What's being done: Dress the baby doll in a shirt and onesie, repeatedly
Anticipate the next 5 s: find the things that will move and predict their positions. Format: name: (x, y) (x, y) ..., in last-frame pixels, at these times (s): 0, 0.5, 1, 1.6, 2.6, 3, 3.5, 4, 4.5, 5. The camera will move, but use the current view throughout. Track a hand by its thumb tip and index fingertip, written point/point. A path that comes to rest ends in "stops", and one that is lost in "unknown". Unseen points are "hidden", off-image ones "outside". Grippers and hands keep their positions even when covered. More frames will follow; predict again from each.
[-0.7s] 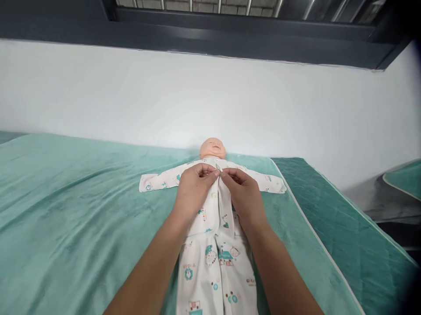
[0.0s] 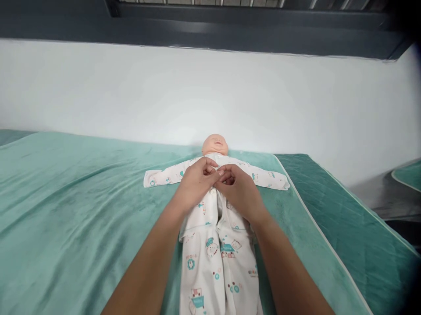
left hand: (222, 171)/(219, 169) (216, 171)/(218, 168) (211, 167)/(221, 154) (212, 166)/(221, 157) (214, 189)/(213, 194) (214, 184)/(210, 192) (220, 185)/(217, 192) (220, 187)/(217, 192) (218, 191)/(217, 194) (211, 198)/(218, 199)
right hand: (217, 181)/(218, 173) (214, 183)/(216, 171) (223, 172)/(223, 160) (221, 164)/(217, 157) (223, 194)/(224, 198) (229, 189)/(233, 196) (221, 184)/(224, 194) (224, 179)/(225, 190) stops

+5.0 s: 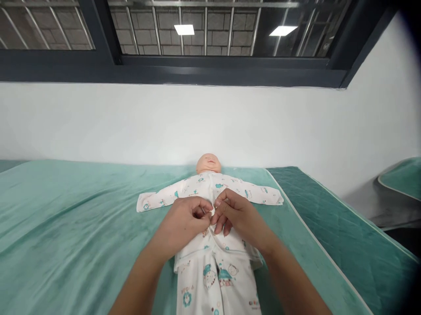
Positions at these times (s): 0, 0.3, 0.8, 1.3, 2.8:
left hand: (206, 219)/(213, 220) (208, 218)/(212, 214) (211, 216)/(210, 210) (203, 199)/(207, 198) (144, 220)/(137, 208)
right hand: (215, 199)/(218, 208) (212, 207)/(216, 209) (214, 211)/(214, 211) (222, 197)/(223, 199) (284, 230)/(282, 214)

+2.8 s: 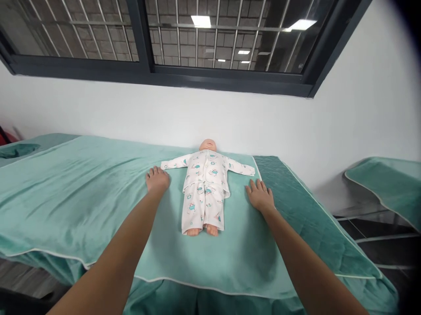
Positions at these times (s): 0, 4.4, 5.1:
crumpled cream printed onesie: hidden (169, 260) (265, 202)
right hand: (248, 186)/(251, 180) (184, 265)/(197, 208) (265, 199)/(281, 189)

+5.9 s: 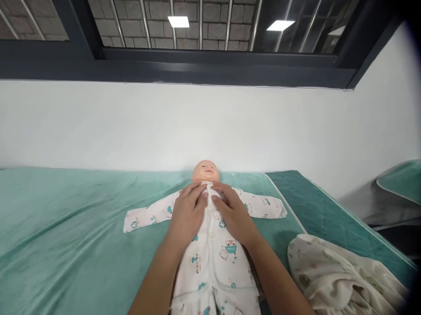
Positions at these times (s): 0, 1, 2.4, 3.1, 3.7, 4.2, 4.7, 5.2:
white baby shirt with teal prints: (210, 229) (212, 233) (213, 234) (215, 232) (214, 232) (213, 240) stops
left hand: (205, 191)/(209, 184) (206, 192)/(211, 185) (207, 197)/(216, 191) (208, 196)/(215, 188) (207, 196)/(217, 190) (207, 213)/(214, 205) (212, 214)/(214, 211) (212, 214)/(215, 216)
right hand: (216, 196)/(212, 187) (215, 199)/(207, 191) (222, 193)/(209, 186) (224, 193)/(216, 190) (221, 196)/(214, 188) (221, 220)/(217, 204) (224, 220)/(214, 213) (227, 216)/(221, 214)

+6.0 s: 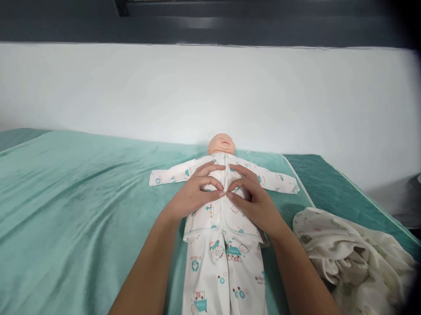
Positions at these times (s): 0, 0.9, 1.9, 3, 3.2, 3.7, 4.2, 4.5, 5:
white baby shirt with teal prints: (224, 190) (223, 193) (224, 191) (225, 177) stops
left hand: (226, 192)/(225, 196) (225, 196)/(222, 201) (221, 196)/(223, 202) (192, 166)/(190, 168) (207, 169)/(203, 171) (179, 166)/(177, 174) (198, 166)/(200, 160) (194, 165)/(200, 158) (183, 165)/(191, 163)
right hand: (230, 194)/(230, 193) (229, 196)/(227, 198) (228, 196)/(228, 198) (257, 174)/(259, 170) (244, 176)/(246, 170) (265, 174)/(266, 176) (249, 175)/(247, 165) (247, 165)/(243, 163) (261, 167)/(252, 163)

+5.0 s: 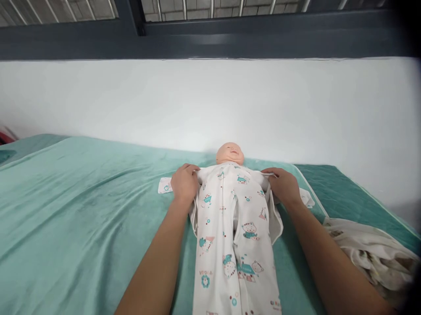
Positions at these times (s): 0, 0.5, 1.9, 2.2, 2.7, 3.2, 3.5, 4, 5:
baby doll: (232, 214) (232, 214) (230, 219) (230, 214) (241, 215) (251, 218) (247, 219) (238, 217) (230, 208)
white baby shirt with teal prints: (232, 184) (232, 184) (207, 200) (208, 197) (206, 200) (208, 203) (207, 206) (209, 205) (234, 181)
left hand: (192, 173)/(200, 171) (197, 176)/(201, 171) (198, 186)/(196, 173) (198, 185)/(195, 177) (191, 186)/(195, 172) (189, 183)/(188, 179) (182, 174)/(172, 165) (196, 184)/(198, 170) (193, 177)/(192, 167)
right hand: (273, 177)/(263, 172) (258, 186)/(248, 170) (203, 183)/(200, 174) (200, 183)/(198, 176) (208, 178)/(205, 174) (221, 171)/(214, 164) (210, 176)/(207, 167) (208, 172)/(206, 167) (284, 181)/(279, 173)

